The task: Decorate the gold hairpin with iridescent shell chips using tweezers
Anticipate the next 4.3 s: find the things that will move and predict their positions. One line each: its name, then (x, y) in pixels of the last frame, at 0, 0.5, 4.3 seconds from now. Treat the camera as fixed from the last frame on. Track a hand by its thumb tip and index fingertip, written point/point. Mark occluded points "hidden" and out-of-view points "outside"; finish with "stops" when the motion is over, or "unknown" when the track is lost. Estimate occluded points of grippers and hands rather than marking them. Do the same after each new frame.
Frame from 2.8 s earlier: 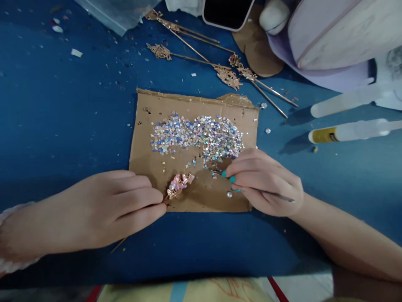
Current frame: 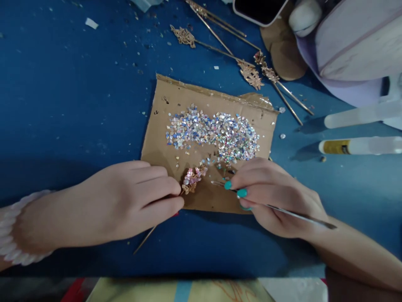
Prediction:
metal tweezers: (270, 206) (254, 199) (255, 211)
right hand: (233, 198)/(236, 203) (224, 188)/(221, 195) (230, 195)/(220, 201)

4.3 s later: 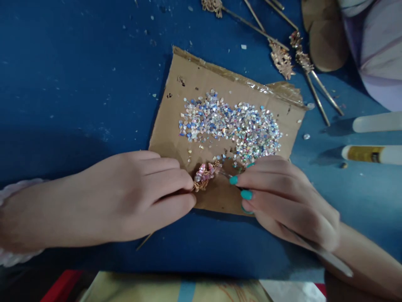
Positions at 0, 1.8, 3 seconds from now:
metal tweezers: (280, 221) hidden (313, 148)
left hand: (183, 199)/(180, 208) (180, 193)/(182, 204) (153, 184)/(179, 200)

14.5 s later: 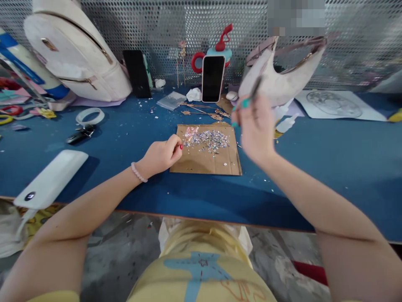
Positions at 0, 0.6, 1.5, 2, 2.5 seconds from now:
metal tweezers: (252, 95) (209, 151) (204, 156) (203, 155) (208, 155)
left hand: (178, 148)/(179, 148) (179, 149)/(180, 150) (183, 154)/(182, 144) unknown
right hand: (221, 116)/(215, 116) (201, 148)/(204, 152) (203, 152)/(197, 156) (202, 152)/(195, 156) (201, 149)/(200, 153)

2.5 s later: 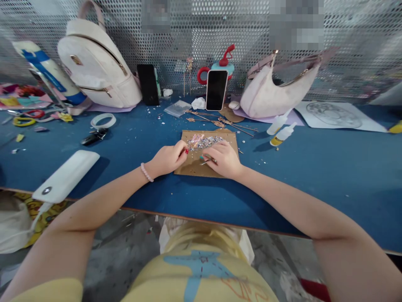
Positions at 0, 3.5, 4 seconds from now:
gold hairpin with pink shell decoration: (197, 141) hidden (200, 148)
metal tweezers: (210, 159) (217, 153) (217, 153)
right hand: (204, 154)/(203, 157) (212, 151)/(204, 146) (211, 150)/(205, 144)

